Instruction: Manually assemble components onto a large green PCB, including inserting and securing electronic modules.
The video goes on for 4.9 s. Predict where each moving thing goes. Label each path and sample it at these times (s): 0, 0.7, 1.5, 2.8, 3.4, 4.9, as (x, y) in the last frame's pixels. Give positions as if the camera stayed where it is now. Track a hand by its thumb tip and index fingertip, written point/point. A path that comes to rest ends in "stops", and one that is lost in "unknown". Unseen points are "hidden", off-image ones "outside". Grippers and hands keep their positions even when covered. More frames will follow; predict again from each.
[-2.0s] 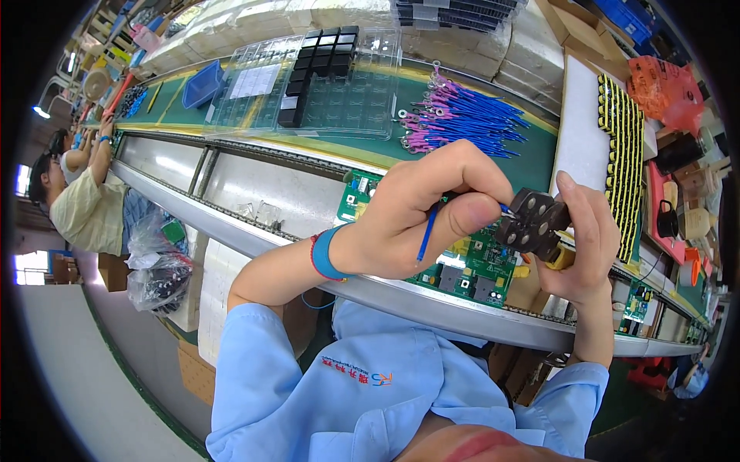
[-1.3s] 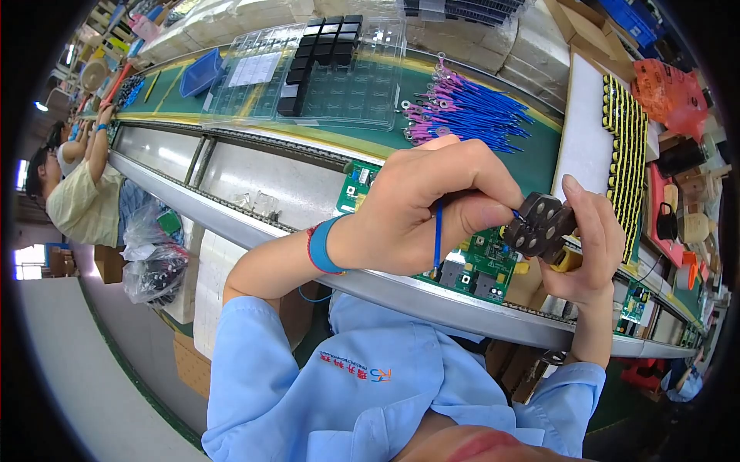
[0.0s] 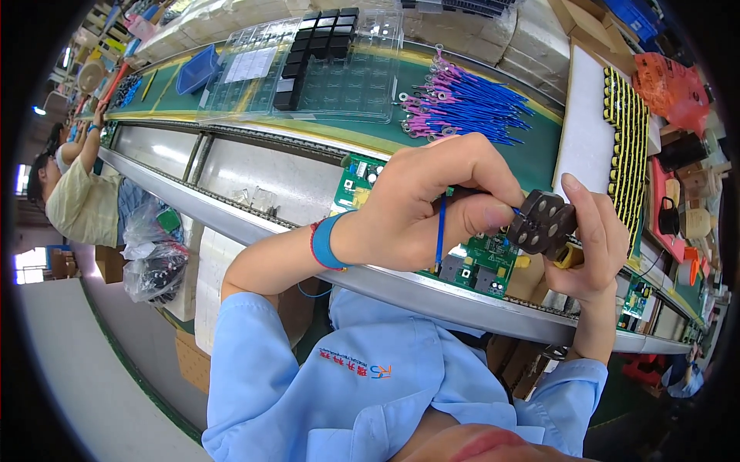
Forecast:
yellow-handled wire stripper: (546, 228) (546, 217) (616, 206) (614, 255) (614, 232) (613, 216)
blue wire with pink ring terminal: (468, 192) (467, 185) (433, 173) (454, 197) (575, 211) (575, 211)
blue wire with pink ring terminal: (441, 228) (440, 214) (428, 194) hidden hidden (507, 175)
left hand: (508, 222)/(506, 204) (506, 205)/(503, 195) (443, 187)/(447, 180) (451, 189)/(460, 179) (357, 129)/(351, 123) (313, 167)/(305, 169)
right hand: (552, 245)/(565, 170) (546, 235)/(563, 162) (575, 229)/(613, 173) (635, 190)/(614, 196) (645, 186)/(613, 166) (632, 205)/(613, 195)

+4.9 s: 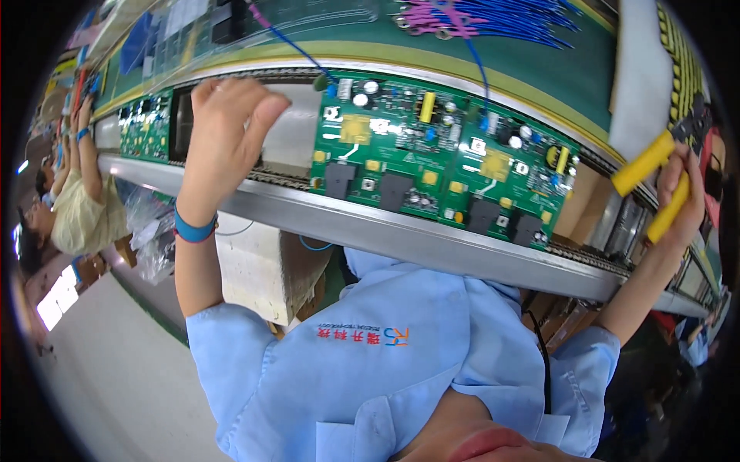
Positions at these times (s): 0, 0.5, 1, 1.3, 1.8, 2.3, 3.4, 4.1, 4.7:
yellow-handled wire stripper: (668, 162) (709, 131) hidden hidden hidden hidden hidden hidden hidden
large green circuit board: (445, 159) (471, 167) (578, 211) (580, 213) (580, 213) (580, 213) (628, 235) (659, 255) (683, 267)
large green circuit board: (146, 125) (146, 125) (146, 125) (146, 125) (146, 125) (146, 125) (229, 116) (468, 164) (492, 171)
left hand: (280, 102)/(273, 105) (355, 144)/(334, 140) (496, 194)/(461, 162) (455, 165)/(428, 144) (467, 157)/(445, 131) (138, 126)/(131, 120) (170, 164)/(158, 140) (366, 201)/(398, 155) (411, 124)/(444, 108)

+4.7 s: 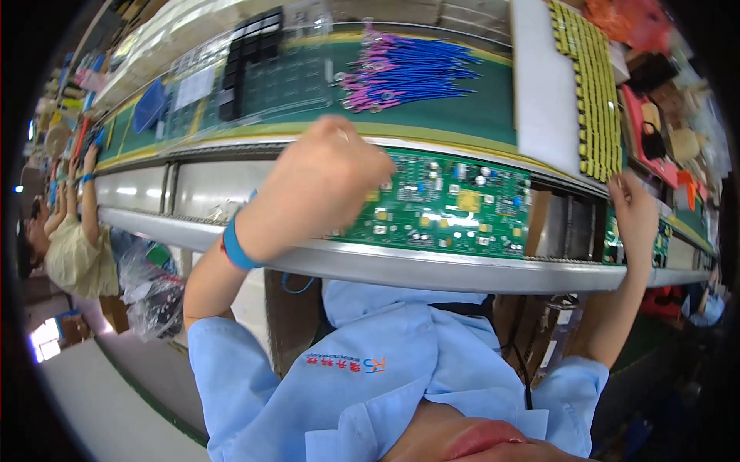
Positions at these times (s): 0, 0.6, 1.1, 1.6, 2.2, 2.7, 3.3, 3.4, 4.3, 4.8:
blue wire with pink ring terminal: hidden hidden hidden (379, 102) (417, 103) (422, 106) (455, 122) stops
yellow and black transformer: hidden hidden hidden (579, 68) (571, 143) (556, 154) (539, 183) (534, 183) (505, 189) (488, 187)
yellow and black transformer: hidden hidden hidden hidden (567, 132) (548, 147) (521, 183) (517, 184) hidden hidden
left hand: (370, 179)/(393, 163) (406, 83)/(407, 76) (421, 65)/(424, 61) (447, 151)/(450, 146) (449, 167)/(454, 158) (459, 172)/(451, 166) (495, 132)/(516, 117) (477, 118)/(498, 100) (335, 142)/(342, 142) (341, 146)/(336, 146)
right hand: (610, 184)/(613, 179) (564, 52)/(568, 44) (564, 57)/(567, 41) (584, 55)/(585, 49) (582, 141)/(555, 119) (561, 160)/(539, 134) (529, 195)/(523, 171) (525, 195)/(521, 172) (504, 208)/(492, 185) (496, 207)/(481, 193)

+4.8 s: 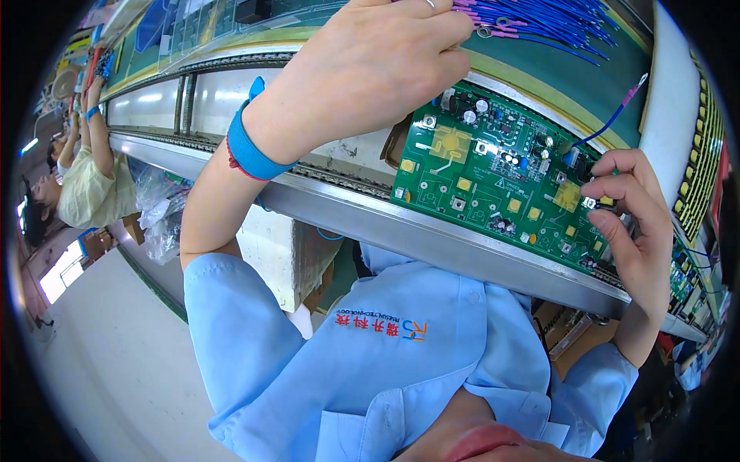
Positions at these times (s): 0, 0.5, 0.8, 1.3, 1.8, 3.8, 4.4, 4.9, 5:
blue wire with pink ring terminal: hidden (453, 89) (418, 75) (410, 68) (405, 66) (435, 50) stops
yellow and black transformer: (606, 199) hidden hidden hidden hidden (623, 201) stops
yellow and black transformer: hidden (547, 147) (534, 139) stops
black cube relay: hidden hidden hidden hidden hidden (586, 244) (558, 247) stops
black cube relay: hidden hidden hidden hidden hidden hidden hidden (418, 63) (475, 187)
black cube relay: hidden hidden hidden hidden hidden hidden hidden (365, 64) (435, 184)
left hand: (435, 72)/(427, 69) (452, 66)/(468, 50) (444, 59)/(445, 0) (434, 32)/(436, 1) (435, 35)/(433, 9) outside outside (404, 114)/(429, 15) (461, 211)/(501, 146)
right hand: (600, 219)/(593, 197) (558, 172)/(543, 127) (544, 157)/(525, 100) (546, 156)/(522, 94) (548, 152)/(528, 96) (569, 263)/(585, 214) (549, 255)/(565, 208) (575, 269)/(594, 248) (569, 272)/(588, 252)

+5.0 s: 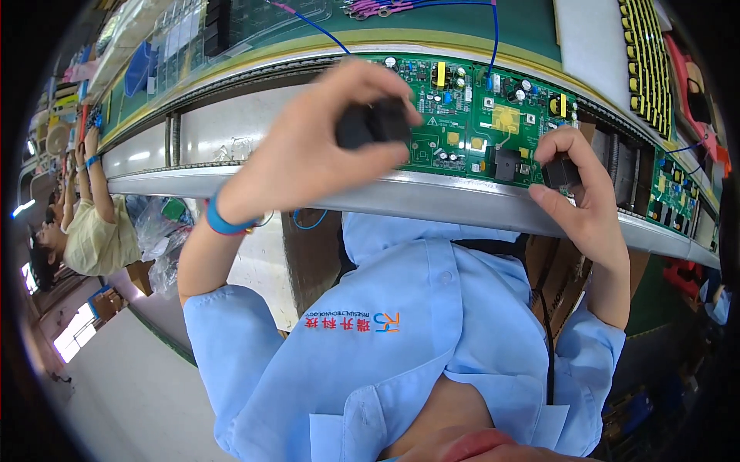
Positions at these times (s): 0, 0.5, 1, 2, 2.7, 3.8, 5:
large green circuit board: (673, 194) (673, 194) (673, 194) (673, 194) (673, 194) (666, 186) (718, 224)
large green circuit board: (465, 121) (465, 121) (465, 121) (465, 121) (465, 121) (532, 130) (696, 200)
black cube relay: (561, 173) (567, 175) (556, 182) (546, 172) (540, 172) (608, 193) hidden
black cube relay: (390, 121) (420, 163) (415, 154) (421, 150) (421, 150) (421, 150) hidden
black cube relay: (354, 127) hidden hidden (362, 145) (368, 146) hidden hidden
left hand: (386, 147)/(401, 82) (406, 181)/(435, 135) (410, 184)/(434, 127) (353, 169)/(371, 123) (351, 156)/(366, 118) (382, 128)/(408, 109) (335, 125)/(347, 112)
right hand: (534, 192)/(541, 160) (550, 197)/(557, 151) (552, 204)/(546, 153) (557, 187)/(561, 136) (538, 188)/(534, 146) (426, 165)/(425, 151) (652, 143)/(659, 141)

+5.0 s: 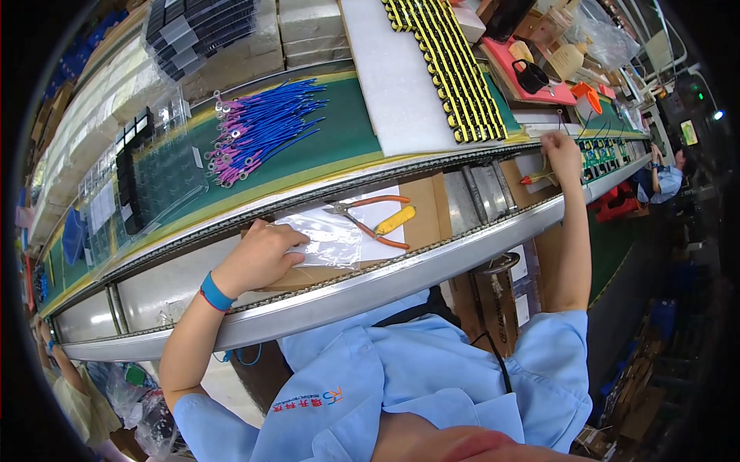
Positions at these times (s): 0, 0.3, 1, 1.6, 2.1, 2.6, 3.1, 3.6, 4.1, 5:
large green circuit board: (595, 158) (573, 161) stops
black mug: (532, 77) (534, 78) (537, 59) (361, 172) (372, 295) (342, 262) (339, 169) (297, 178) (307, 177) (352, 280)
left hand: (301, 258)/(305, 244) (301, 257)/(305, 242) (299, 249)/(303, 237) (301, 251)/(304, 235) (294, 250)/(297, 234) (303, 249)/(307, 228) (321, 242)/(304, 133) (296, 219)/(262, 140) (317, 207)/(264, 140) (280, 202)/(268, 161)
right hand: (543, 143)/(548, 137) (525, 80)/(561, 72) (518, 55)/(560, 52) (332, 254)/(383, 7) (370, 290)/(558, 70) (327, 317)/(297, 150) (303, 230)/(306, 95) (296, 180)/(294, 92) (278, 219)/(278, 116) (326, 304)/(298, 217)

